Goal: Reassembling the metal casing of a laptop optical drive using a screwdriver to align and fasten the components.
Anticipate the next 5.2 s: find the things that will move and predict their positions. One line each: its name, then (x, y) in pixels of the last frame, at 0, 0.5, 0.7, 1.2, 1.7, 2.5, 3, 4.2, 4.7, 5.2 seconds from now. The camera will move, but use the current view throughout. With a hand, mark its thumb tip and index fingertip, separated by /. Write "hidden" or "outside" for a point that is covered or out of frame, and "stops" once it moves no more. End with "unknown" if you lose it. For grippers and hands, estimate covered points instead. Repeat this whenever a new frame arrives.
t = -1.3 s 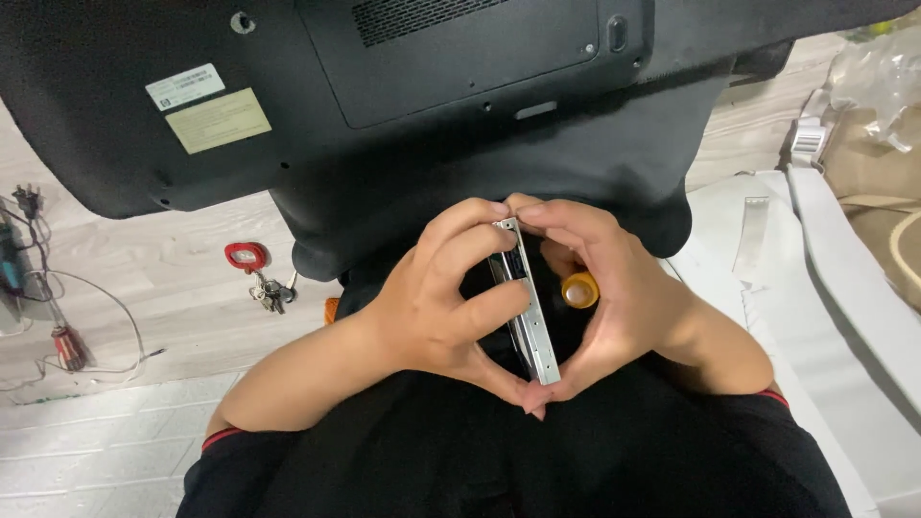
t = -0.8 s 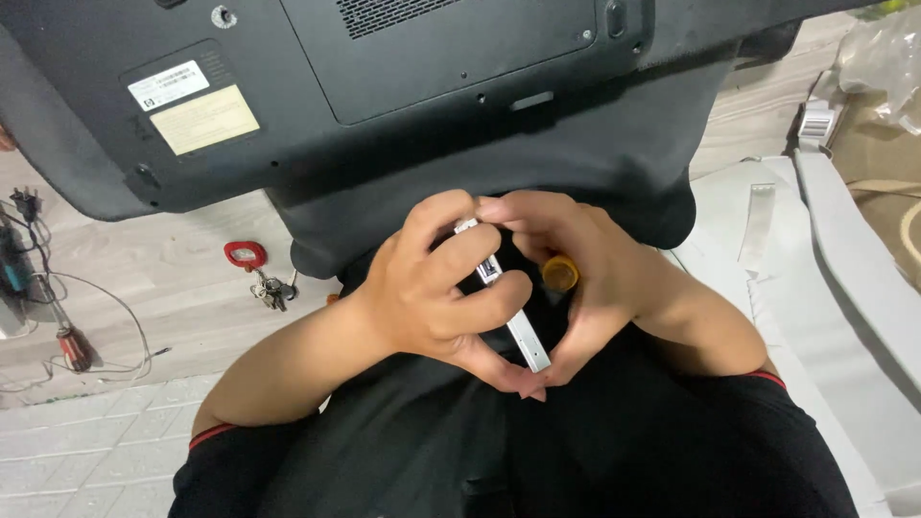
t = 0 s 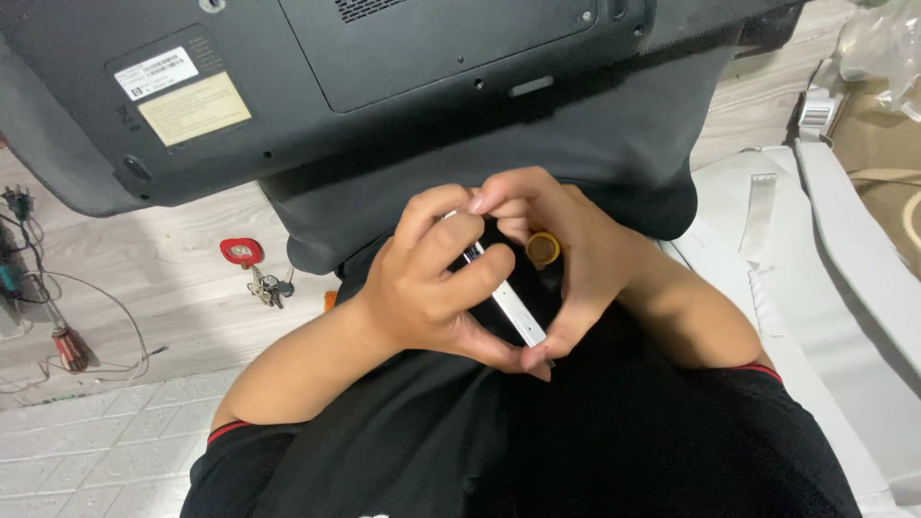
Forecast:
silver metal laptop optical drive: (499, 285) (530, 260) (516, 270) (508, 262) (561, 263) (511, 289) (498, 281) (490, 290) (482, 285) (475, 248)
yellow-handled screwdriver: (543, 249) (579, 230) (564, 239) (566, 235) (599, 225) (627, 234) (615, 282) hidden (524, 320) (537, 304)
left hand: (543, 378)/(500, 260) (541, 340)/(513, 245) (545, 359)/(498, 250) (546, 352)/(499, 246) (533, 329)/(491, 284) (433, 330)/(542, 228) (460, 380)/(536, 248) (482, 383)/(510, 266) (477, 362)/(514, 253) (459, 334)/(481, 200)
right hand: (525, 355)/(487, 207) (574, 353)/(531, 183) (567, 364)/(510, 176) (534, 361)/(508, 165) (598, 344)/(526, 187) (551, 250)/(540, 217) (536, 276)/(513, 298) (475, 365)/(505, 290) (488, 355)/(498, 276) (455, 370)/(483, 264)

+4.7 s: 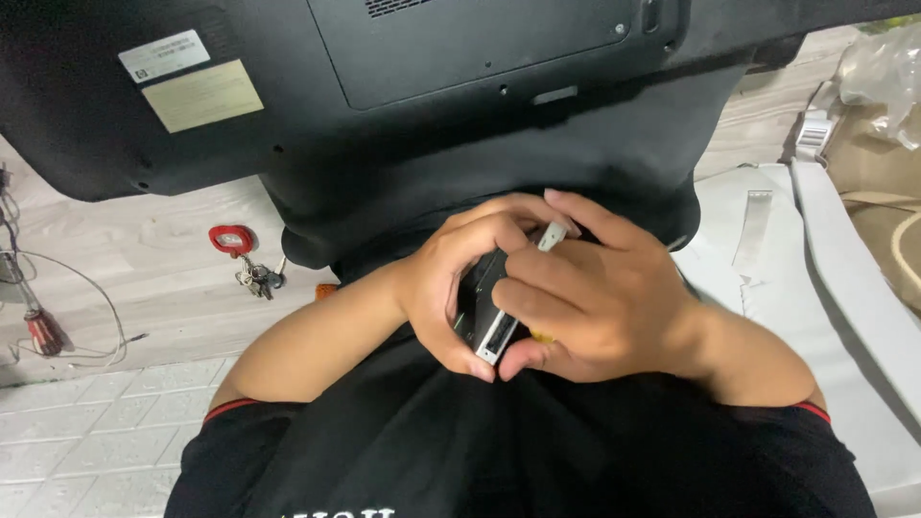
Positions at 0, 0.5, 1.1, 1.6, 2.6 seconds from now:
silver metal laptop optical drive: (499, 299) (495, 262) (497, 261) (500, 262) (504, 262)
yellow-handled screwdriver: (541, 337) (553, 320) (567, 298) (566, 334) (615, 350)
left hand: (491, 376)/(531, 267) (481, 351)/(504, 214) (504, 312)/(497, 211) (496, 265)/(475, 184) (539, 307)/(509, 253)
right hand: (507, 372)/(514, 290) (467, 382)/(502, 279) (498, 316)/(506, 260) (540, 313)/(523, 227) (565, 302)/(559, 270)

